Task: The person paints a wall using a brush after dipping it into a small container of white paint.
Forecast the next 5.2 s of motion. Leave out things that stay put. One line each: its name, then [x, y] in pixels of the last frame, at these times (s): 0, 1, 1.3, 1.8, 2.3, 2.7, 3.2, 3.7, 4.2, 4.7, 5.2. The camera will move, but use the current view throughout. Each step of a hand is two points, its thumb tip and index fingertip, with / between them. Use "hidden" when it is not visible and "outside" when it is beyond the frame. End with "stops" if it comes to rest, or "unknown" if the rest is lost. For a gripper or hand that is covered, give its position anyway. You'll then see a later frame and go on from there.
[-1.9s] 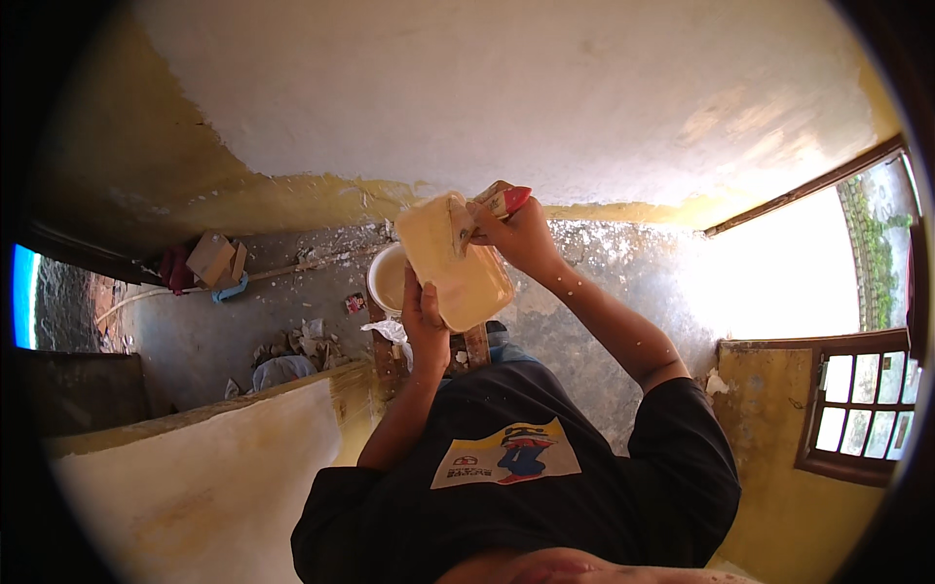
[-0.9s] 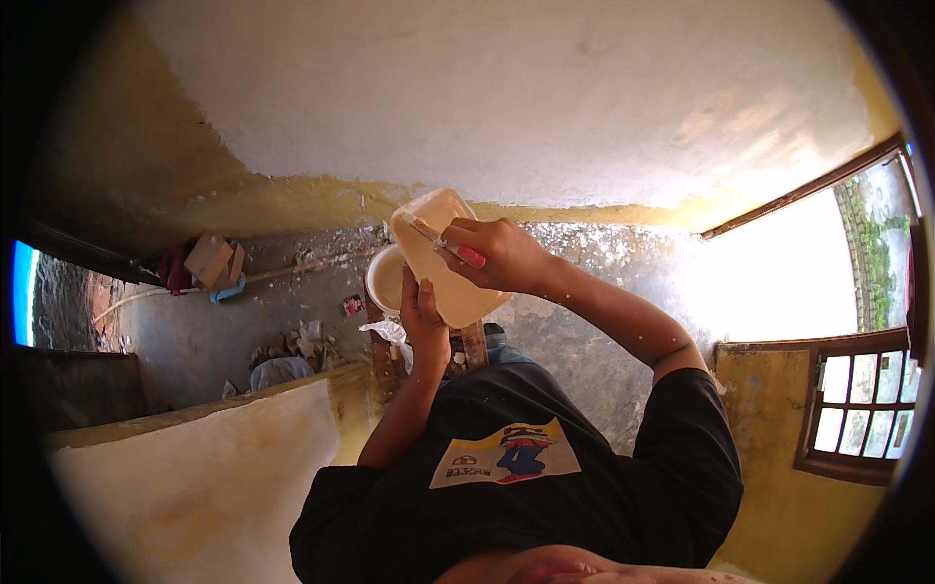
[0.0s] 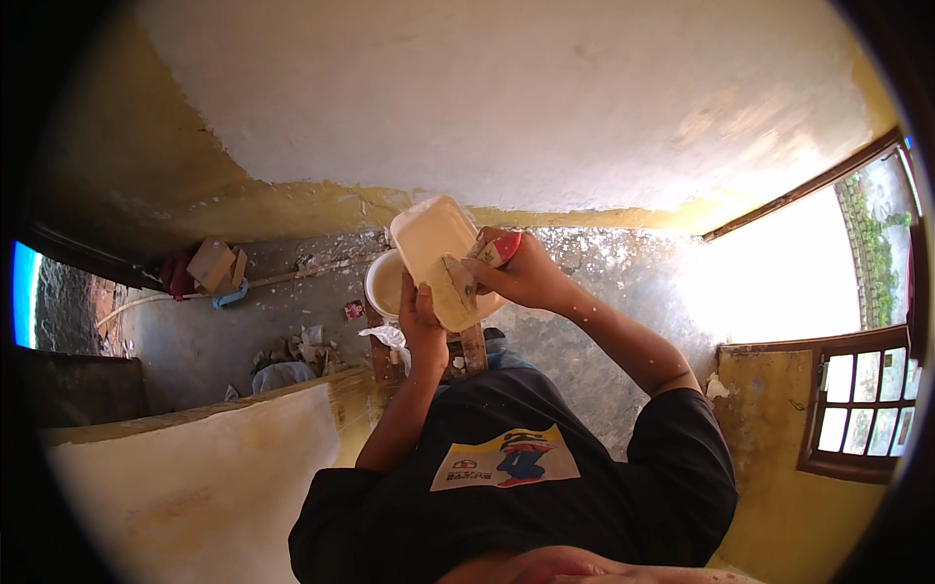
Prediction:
paintbrush with red-tipped handle: [476, 267] [462, 270] [456, 247] [462, 243] [484, 262] [469, 259] [454, 249] [472, 254] [467, 245] [478, 277] [462, 252]
right hand: [470, 264]/[478, 264] [461, 272]/[463, 266] [450, 248]/[458, 242] [463, 263]/[474, 252] [478, 261]/[490, 258] [458, 258]/[462, 254] [449, 247]/[451, 239] [466, 260]/[479, 253] [470, 263]/[470, 249] [473, 284]/[481, 272] [457, 250]/[464, 246]

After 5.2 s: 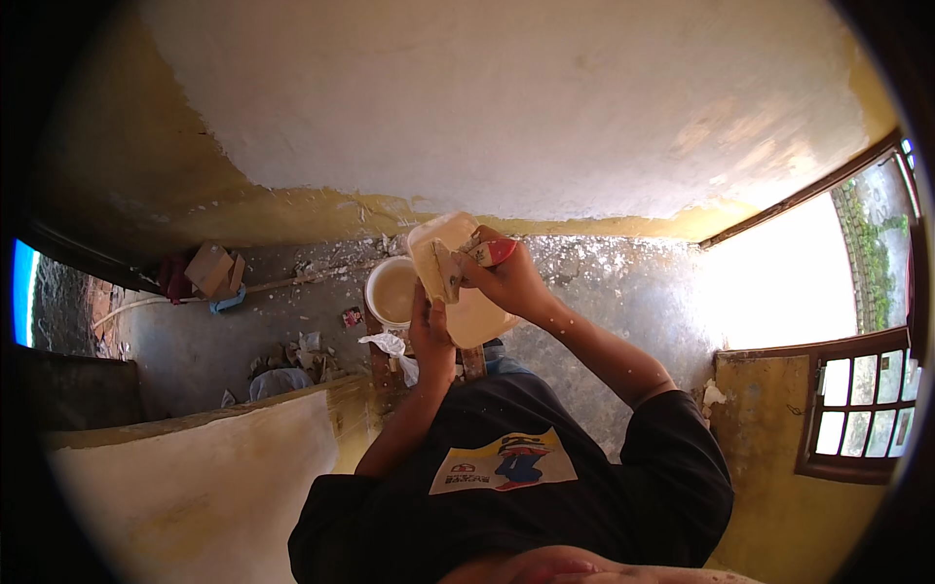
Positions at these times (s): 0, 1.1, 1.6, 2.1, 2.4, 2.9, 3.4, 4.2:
rectangular plastic paint container: [462, 280] [459, 282] [453, 279] [459, 277] [453, 275] [446, 273] [454, 280] [532, 311]
paintbrush with red-tipped handle: [465, 261] [487, 245] [462, 268] [461, 253] [454, 255] [481, 269] [496, 262] [560, 296]
left hand: [436, 298]/[428, 275] [436, 302]/[424, 276] [427, 299]/[418, 275] [430, 296]/[421, 271] [427, 295]/[418, 270] [422, 293]/[413, 268] [428, 297]/[415, 272] [505, 328]/[491, 296]
right hand: [460, 260]/[466, 256] [482, 244]/[494, 243] [454, 267]/[457, 262] [451, 253]/[460, 248] [454, 270]/[460, 255] [476, 272]/[484, 265] [495, 263]/[504, 257] [567, 294]/[564, 288]

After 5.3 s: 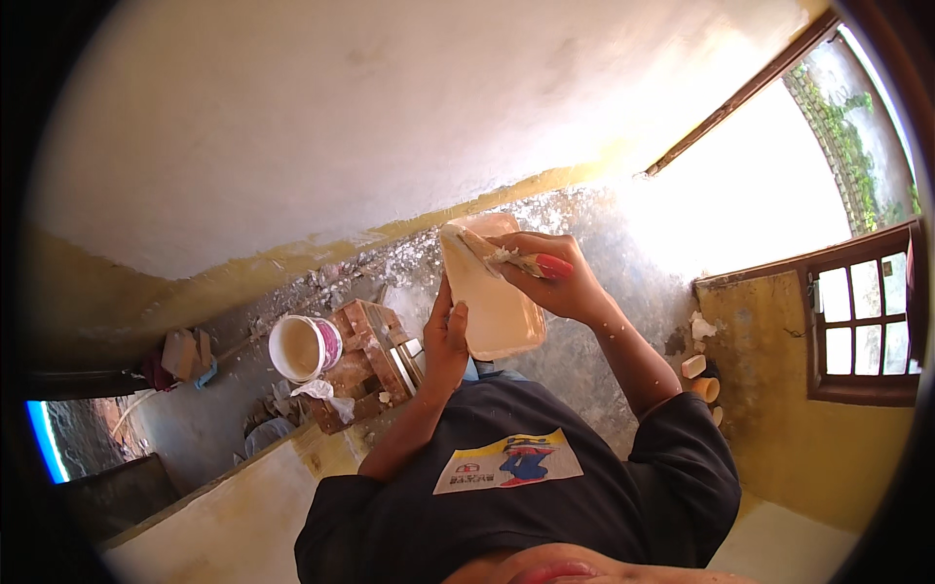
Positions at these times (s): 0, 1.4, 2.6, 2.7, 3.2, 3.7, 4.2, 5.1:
rectangular plastic paint container: [492, 286] [544, 166] [586, 116] [591, 113] [623, 106] [651, 73] [650, 66] hidden
paintbrush with red-tipped handle: [504, 258] [565, 124] [623, 100] [627, 100] [654, 94] [699, 17] outside hidden
left hand: [460, 302]/[449, 268] [518, 169]/[508, 157] [568, 113]/[554, 102] [573, 109]/[561, 99] [610, 102]/[596, 94] [639, 67]/[626, 62] [639, 57]/[624, 54] unknown
right hand: [502, 269]/[497, 254] [572, 139]/[567, 128] [639, 98]/[634, 101] [640, 102]/[638, 104] [665, 96]/[657, 96] [708, 21]/[701, 14] outside unknown

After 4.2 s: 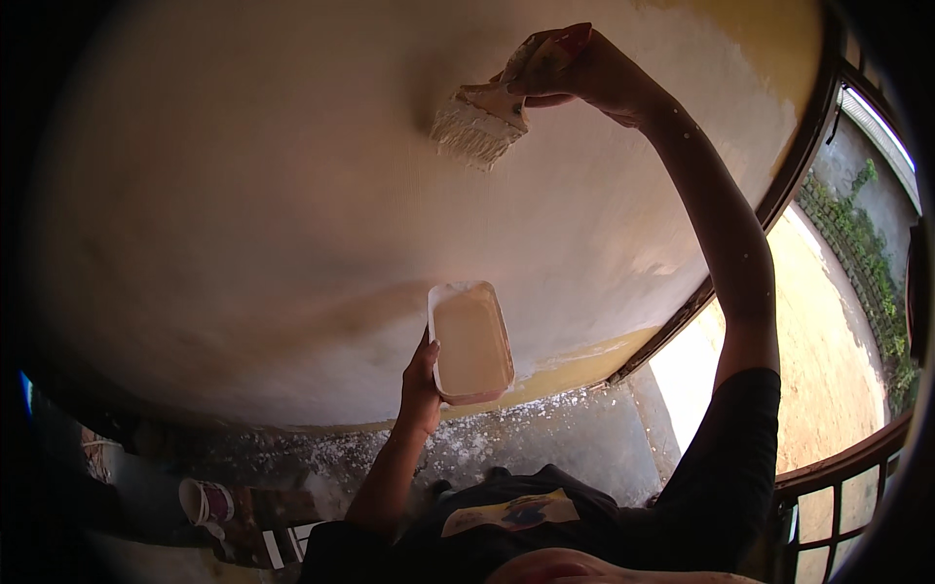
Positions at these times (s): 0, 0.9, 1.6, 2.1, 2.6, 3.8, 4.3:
rectangular plastic paint container: [470, 343] hidden [464, 352] [462, 362] [468, 369] [475, 354] [462, 361]
paintbrush with red-tipped handle: [504, 96] outside [495, 100] [480, 223] [470, 135] outside [469, 135]
right hand: [516, 89]/[511, 70] outside [499, 147]/[498, 144] [488, 259]/[486, 253] [483, 145]/[480, 141] [490, 1]/outside [459, 186]/[463, 176]

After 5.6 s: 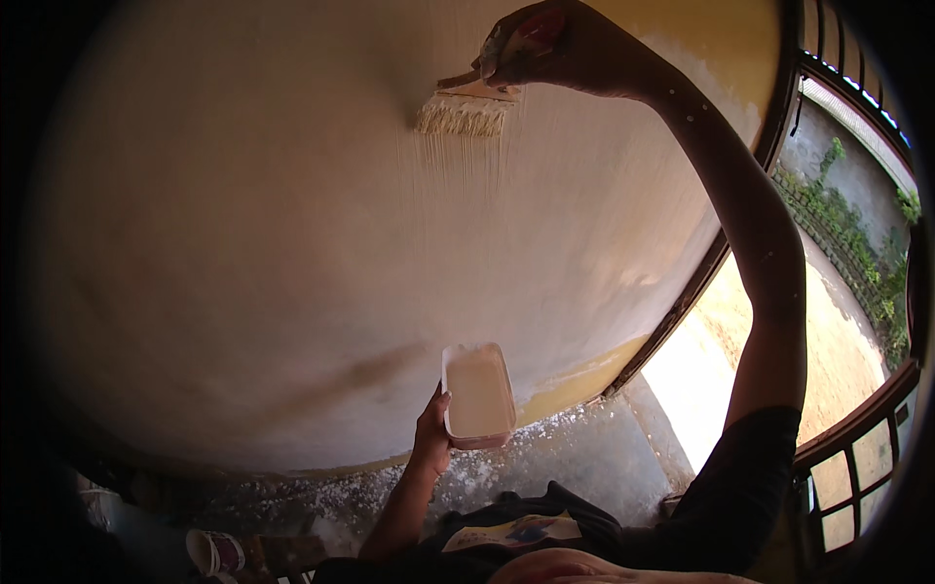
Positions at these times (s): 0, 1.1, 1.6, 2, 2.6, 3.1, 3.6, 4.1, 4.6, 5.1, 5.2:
rectangular plastic paint container: [478, 396] [462, 395] [460, 399] [466, 401] [458, 403] [465, 396] [464, 404] [450, 431] [428, 436] [431, 430] [435, 425]
paintbrush with red-tipped handle: [484, 80] [485, 166] [481, 261] [500, 216] [496, 18] outside [462, 181] [460, 291] [461, 345] [469, 296] [474, 273]
left hand: [444, 394]/[461, 383] [431, 400]/[437, 383] [428, 400]/[435, 386] [433, 403]/[439, 387] [425, 405]/[440, 393] [437, 402]/[445, 384] [432, 408]/[440, 390] [419, 432]/[428, 414] [399, 443]/[404, 426] [401, 434]/[405, 417] [404, 429]/[407, 411]
right hand: [501, 69]/[497, 63] [482, 213]/[489, 205] [489, 300]/[488, 294] [517, 234]/[506, 226] [521, 16]/[515, 10] outside [466, 231]/[468, 217] [469, 325]/[465, 311] [470, 370]/[464, 362] [495, 308]/[480, 305] [495, 279]/[487, 274]

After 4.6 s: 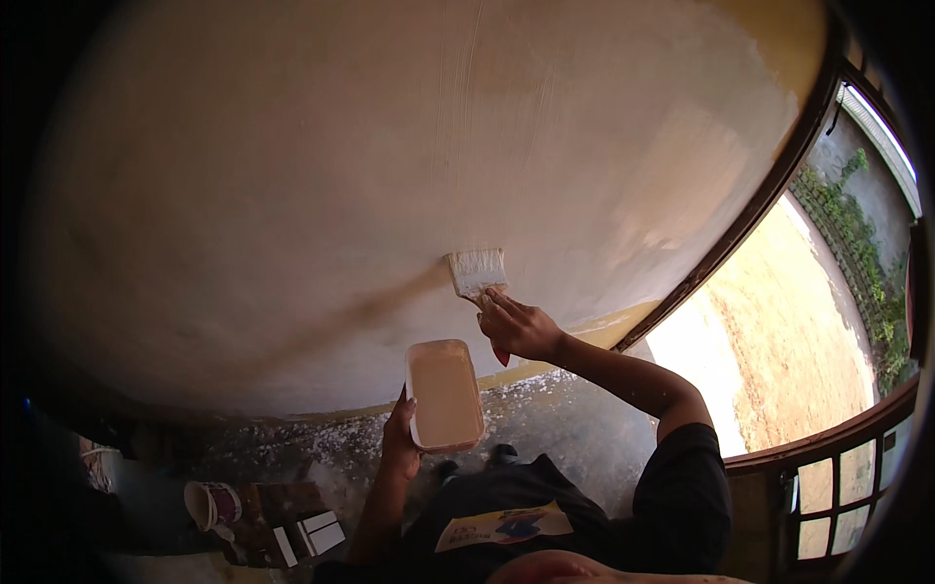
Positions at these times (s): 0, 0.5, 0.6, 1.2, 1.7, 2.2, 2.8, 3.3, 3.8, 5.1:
rectangular plastic paint container: [444, 394] [447, 387] [451, 383] [471, 359] [486, 361] [476, 373] [451, 388] [462, 382] stops
paintbrush with red-tipped handle: [486, 299] [504, 249] [515, 225] outside [563, 78] [520, 199] [513, 273] [508, 125] outside [509, 219]
left hand: [414, 402]/[418, 381] [416, 392]/[420, 372] [419, 387]/[422, 366] [439, 362]/[451, 348] [451, 357]/[466, 346] [448, 376]/[452, 351] [426, 392]/[428, 369] [430, 386]/[435, 365] [434, 378]/[439, 353] [430, 381]/[434, 355]
right hand: [494, 327]/[489, 318] [531, 264]/[516, 260] [537, 234]/[528, 228] outside [569, 128]/[570, 116] [526, 244]/[524, 229] [535, 297]/[521, 290] [532, 131]/[522, 116] outside [514, 261]/[513, 252]

